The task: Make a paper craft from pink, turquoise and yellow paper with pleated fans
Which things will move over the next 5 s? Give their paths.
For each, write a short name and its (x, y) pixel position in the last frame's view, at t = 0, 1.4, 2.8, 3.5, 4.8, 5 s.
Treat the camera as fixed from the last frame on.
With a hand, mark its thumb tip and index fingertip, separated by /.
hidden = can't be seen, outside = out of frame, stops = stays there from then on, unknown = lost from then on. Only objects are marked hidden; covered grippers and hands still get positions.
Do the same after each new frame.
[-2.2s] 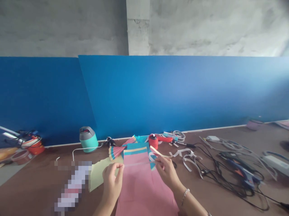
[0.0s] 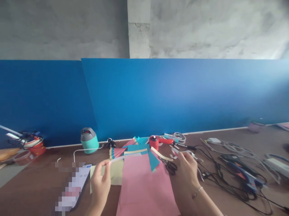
thin white tape roll: (186, 157) (176, 158) stops
white double-sided tape strip: (126, 157) (137, 192) (137, 195) (137, 197) stops
left hand: (111, 163)/(111, 164) (119, 191)/(120, 196) (117, 196)/(120, 199) (116, 199)/(120, 200) stops
right hand: (173, 154)/(171, 158) (155, 189)/(147, 175) (158, 194)/(148, 180) (158, 196)/(148, 182) stops

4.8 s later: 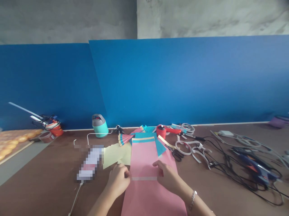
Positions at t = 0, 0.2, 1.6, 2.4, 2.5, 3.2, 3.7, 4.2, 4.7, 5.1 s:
white double-sided tape strip: (144, 178) (144, 178) (144, 178) (144, 179) (144, 179) (146, 179) (146, 179) (145, 177) (146, 174) (143, 170)
left hand: (126, 177)/(128, 180) (126, 178)/(129, 180) (124, 179)/(127, 181) (125, 178)/(128, 180) (125, 178)/(128, 179) (124, 178)/(128, 180) (125, 178)/(127, 180) (127, 169)/(124, 177) (131, 169)/(127, 173) (129, 160)/(130, 152)
right hand: (164, 179)/(154, 168) (163, 179)/(154, 168) (164, 180)/(154, 170) (164, 178)/(155, 167) (164, 178)/(155, 167) (167, 178)/(158, 166) (167, 181)/(161, 171) (170, 165)/(171, 164) (170, 160)/(173, 161) (171, 154)/(170, 151)

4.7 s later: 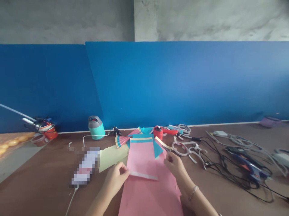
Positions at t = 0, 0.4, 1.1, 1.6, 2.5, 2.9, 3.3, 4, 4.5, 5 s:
pink paper sheet with turquoise and yellow border: (142, 156) (140, 155) (144, 148) (143, 156) (141, 160) (141, 167) (141, 171) (141, 172) (145, 162) (143, 167)
white double-sided tape strip: (143, 176) (140, 172) (145, 141) (139, 134) (142, 139) (143, 137) (142, 140) (142, 142) (166, 130) (180, 139)
left hand: (128, 171)/(124, 175) (126, 162)/(127, 154) (135, 139)/(134, 126) (130, 136)/(129, 135) (137, 138)/(138, 141) (141, 144)/(142, 148) (139, 147)/(141, 149) (141, 146)/(143, 151) (130, 136)/(130, 140) unknown
right hand: (167, 161)/(170, 162) (168, 154)/(167, 152) (155, 142)/(151, 135) (160, 132)/(157, 138) (149, 139)/(146, 140) (146, 143)/(141, 144) (145, 144)/(141, 147) (145, 144)/(141, 147) (175, 131)/(172, 132) (183, 138)/(182, 146)

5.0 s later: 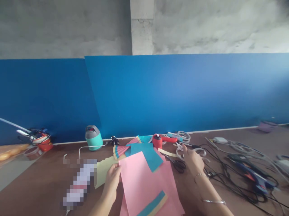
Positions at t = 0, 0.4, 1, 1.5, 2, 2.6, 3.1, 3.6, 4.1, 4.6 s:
pink paper sheet with turquoise and yellow border: (142, 179) (142, 184) (143, 182) (149, 182) (148, 196) (147, 198) (148, 197) (148, 191) (146, 193) (147, 195)
right hand: (183, 146)/(183, 155) (181, 149)/(179, 154) (172, 149)/(170, 150) (152, 161)/(151, 146) (148, 178)/(139, 160) (145, 180)/(135, 164) (146, 175)/(140, 161) (151, 169)/(148, 159) (167, 154)/(168, 158) (169, 155)/(165, 154)

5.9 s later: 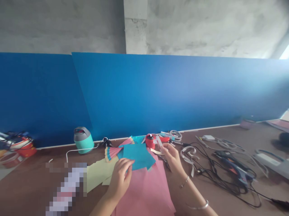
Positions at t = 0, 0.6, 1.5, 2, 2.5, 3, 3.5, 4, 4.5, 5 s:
thin white tape roll: (160, 144) (144, 151) (145, 152) (146, 151) (149, 157) (147, 152) (148, 152) (146, 151) (147, 151) (149, 152)
left hand: (131, 166)/(136, 162) (137, 153)/(139, 142) (137, 159)/(141, 151) (137, 155)/(139, 157) (129, 149)/(128, 150) (126, 149)/(126, 149) (125, 149)/(125, 150) (124, 149)/(124, 150) (124, 151)/(124, 151) (122, 153)/(124, 153)
right hand: (162, 146)/(160, 149) (148, 156)/(147, 158) (145, 160)/(143, 162) (144, 159)/(144, 162) (149, 156)/(147, 160) (151, 156)/(149, 160) (151, 156)/(149, 159) (151, 156)/(147, 159) (151, 155)/(147, 156) (155, 151)/(152, 152)

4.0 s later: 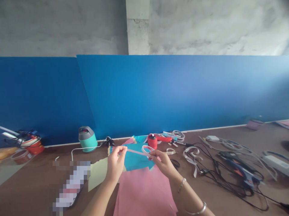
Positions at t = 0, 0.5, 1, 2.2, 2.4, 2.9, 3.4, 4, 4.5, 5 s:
thin white tape roll: (148, 151) (149, 151) (151, 151) (177, 156) stops
white double-sided tape strip: (137, 152) (137, 153) (140, 152) (134, 168) (134, 168) (135, 173) stops
left hand: (126, 149)/(126, 150) (126, 150)/(127, 151) (124, 152)/(126, 152) (122, 166)/(123, 170) (121, 168)/(122, 171) (120, 174)/(119, 167) (119, 175)/(120, 169) (119, 176)/(121, 168) (118, 176)/(122, 170) (131, 186)/(135, 174)
right hand: (152, 156)/(149, 159) (153, 155)/(149, 156) (157, 151)/(154, 152) (150, 169)/(150, 173) (150, 169)/(150, 172) (152, 171)/(149, 174) (150, 170)/(149, 173) (149, 169)/(148, 171) (149, 169)/(147, 170) (145, 185)/(136, 172)

